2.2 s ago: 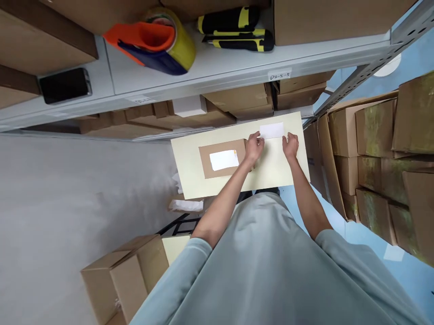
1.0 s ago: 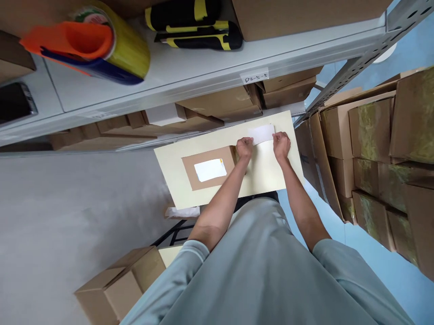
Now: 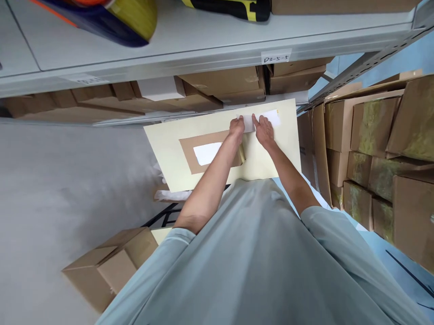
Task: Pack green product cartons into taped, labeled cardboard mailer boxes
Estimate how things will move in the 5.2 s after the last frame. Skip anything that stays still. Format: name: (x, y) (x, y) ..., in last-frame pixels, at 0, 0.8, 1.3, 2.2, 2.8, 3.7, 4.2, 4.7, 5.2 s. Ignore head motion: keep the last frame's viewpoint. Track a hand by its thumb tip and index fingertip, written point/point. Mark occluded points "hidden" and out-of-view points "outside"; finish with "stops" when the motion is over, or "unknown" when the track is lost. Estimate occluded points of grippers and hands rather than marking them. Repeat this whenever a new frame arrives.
white adhesive shipping label: (252, 123) (240, 127) (214, 170) (151, 214) (128, 216) (87, 247) (113, 223) (133, 222) (165, 207)
label backing paper: hidden hidden hidden hidden hidden hidden (118, 215) (91, 180) hidden
left hand: (242, 114)/(244, 119) (226, 117)/(233, 126) (195, 170)/(208, 172) (123, 253)/(143, 238) (81, 265)/(99, 254) (93, 259)/(104, 251) (114, 223)/(116, 220) (102, 170)/(100, 177) unknown
right hand: (254, 125)/(252, 115) (258, 124)/(253, 114) (237, 142)/(238, 147) (139, 229)/(179, 213) (122, 228)/(155, 215) (86, 257)/(101, 254) (108, 232)/(114, 232) (132, 230)/(147, 229) (170, 214)/(179, 212)

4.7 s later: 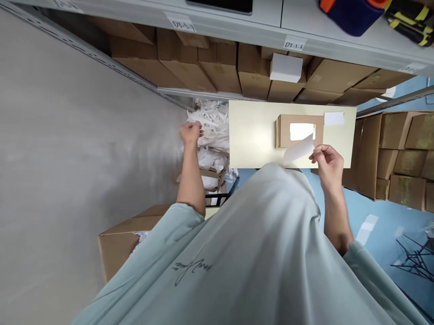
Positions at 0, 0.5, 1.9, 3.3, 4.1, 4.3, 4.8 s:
white adhesive shipping label: (300, 149) (312, 146) (347, 122) (312, 140) (303, 141) (301, 130) (299, 129)
right hand: (312, 149)/(314, 154) (323, 149)/(322, 151) (350, 131)/(346, 134) (322, 140)/(320, 142) (315, 141)/(316, 144) (313, 132)/(314, 134) (313, 131)/(312, 132)

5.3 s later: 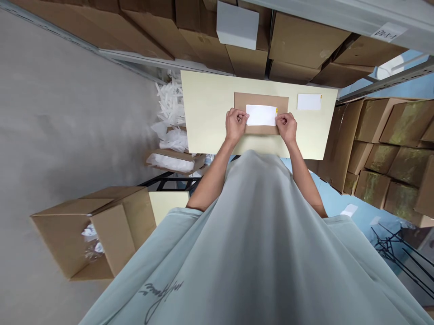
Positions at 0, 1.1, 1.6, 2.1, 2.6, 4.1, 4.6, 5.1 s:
white adhesive shipping label: (261, 116) (261, 115) (261, 113) (260, 115) (261, 115) (261, 116) (308, 164) (353, 211)
taped brown cardboard mailer box: (261, 114) (261, 114) (261, 114) (261, 114) (261, 114) (261, 120) (275, 159) (298, 189)
left hand: (248, 113)/(245, 118) (254, 113)/(246, 116) (265, 118)/(264, 107) (257, 120)/(252, 104) (260, 120)/(257, 106) (240, 129)/(225, 114) (258, 146)/(257, 138) (291, 176)/(287, 168)
right hand: (277, 117)/(276, 120) (269, 111)/(275, 118) (263, 118)/(263, 109) (266, 122)/(269, 108) (265, 120)/(266, 107) (279, 128)/(290, 125) (293, 164)/(300, 156) unknown

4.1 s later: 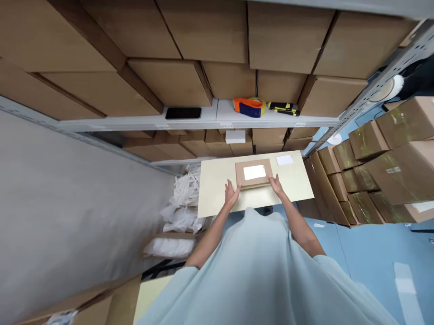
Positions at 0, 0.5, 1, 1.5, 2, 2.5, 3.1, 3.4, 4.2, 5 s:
white adhesive shipping label: (254, 172) (298, 194) (359, 226) outside outside outside outside outside hidden hidden
taped brown cardboard mailer box: (254, 173) (271, 196) (301, 221) outside outside outside outside outside outside outside
left hand: (242, 183)/(230, 177) (256, 191)/(255, 186) (289, 208)/(285, 203) (417, 266)/(412, 255) outside outside outside outside outside outside
right hand: (268, 175)/(277, 173) (286, 196)/(291, 190) unknown

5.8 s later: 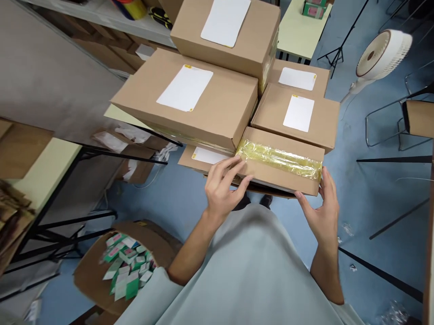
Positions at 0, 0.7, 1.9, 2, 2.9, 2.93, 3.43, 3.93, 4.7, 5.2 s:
taped brown cardboard mailer box: (279, 161) (270, 170) hidden hidden hidden hidden hidden hidden hidden hidden
green product carton with pink picture: hidden hidden hidden hidden (111, 302) (111, 302) (111, 302) (123, 298) (35, 318) outside
left hand: (249, 173)/(247, 164) (185, 185)/(190, 173) outside outside outside outside (77, 322)/(89, 319) (122, 296)/(127, 292) (24, 322)/(56, 312) outside
right hand: (296, 191)/(322, 166) (285, 210)/(326, 198) outside outside outside outside (67, 322)/(74, 317) (122, 305)/(126, 305) (24, 320)/(34, 319) outside

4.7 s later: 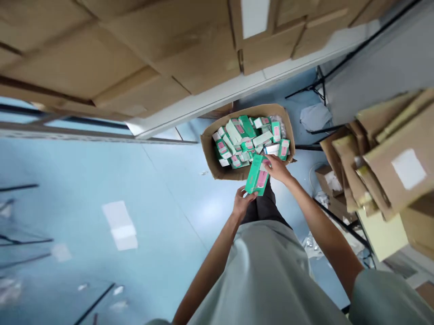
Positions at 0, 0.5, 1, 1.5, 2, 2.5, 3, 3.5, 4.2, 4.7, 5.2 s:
green product carton with pink picture: (258, 175) (390, 288) outside outside outside outside outside outside outside outside outside
left hand: (258, 193)/(247, 187) (365, 303)/(353, 263) outside outside outside outside outside outside outside outside outside
right hand: (265, 164)/(261, 157) outside/(433, 284) outside outside outside outside outside outside outside outside outside

